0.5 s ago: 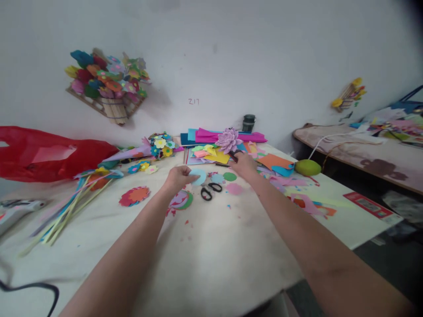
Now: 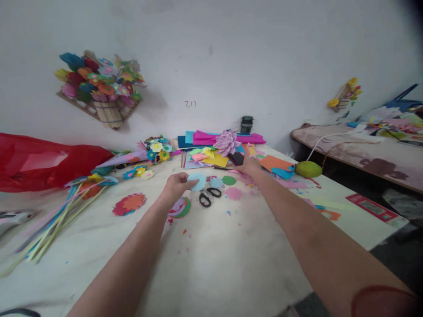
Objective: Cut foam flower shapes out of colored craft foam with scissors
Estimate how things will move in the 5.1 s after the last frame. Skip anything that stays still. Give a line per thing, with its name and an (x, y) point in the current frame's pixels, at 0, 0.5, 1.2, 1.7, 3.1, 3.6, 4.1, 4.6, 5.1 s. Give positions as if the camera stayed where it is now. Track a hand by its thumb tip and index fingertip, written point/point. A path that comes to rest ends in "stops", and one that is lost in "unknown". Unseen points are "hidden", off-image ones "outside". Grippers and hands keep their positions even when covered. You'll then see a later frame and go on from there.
left hand: (200, 181)/(192, 184) (201, 180)/(192, 185) (201, 180)/(192, 184) (199, 179)/(194, 182) (188, 182)/(187, 186) (189, 181)/(187, 186) (195, 184)/(193, 185) stops
right hand: (234, 168)/(243, 159) (232, 173)/(245, 165) (231, 168)/(243, 157) (250, 170)/(249, 164) (241, 182)/(244, 173) (243, 181)/(247, 170) (247, 179)/(248, 176) (242, 181)/(243, 174) (242, 180)/(243, 174)

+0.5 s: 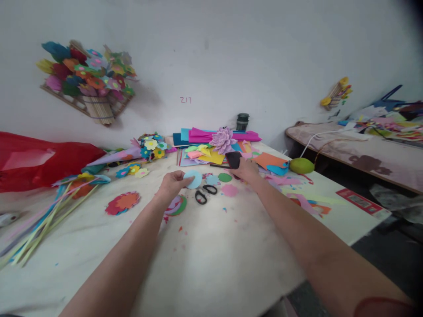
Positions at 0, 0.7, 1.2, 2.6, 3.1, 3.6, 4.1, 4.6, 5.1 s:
left hand: (197, 178)/(188, 182) (197, 177)/(188, 182) (195, 176)/(190, 180) (184, 179)/(183, 184) (185, 179)/(183, 183) (191, 182)/(189, 183) (189, 182)/(187, 184) (189, 182)/(186, 184) (194, 186)/(190, 189)
right hand: (229, 170)/(241, 163) (228, 166)/(239, 154) (245, 167)/(245, 161) (237, 179)/(240, 171) (239, 178)/(243, 168) (243, 176)/(243, 173) (238, 178)/(239, 171) (238, 178)/(239, 171) (242, 173)/(244, 175)

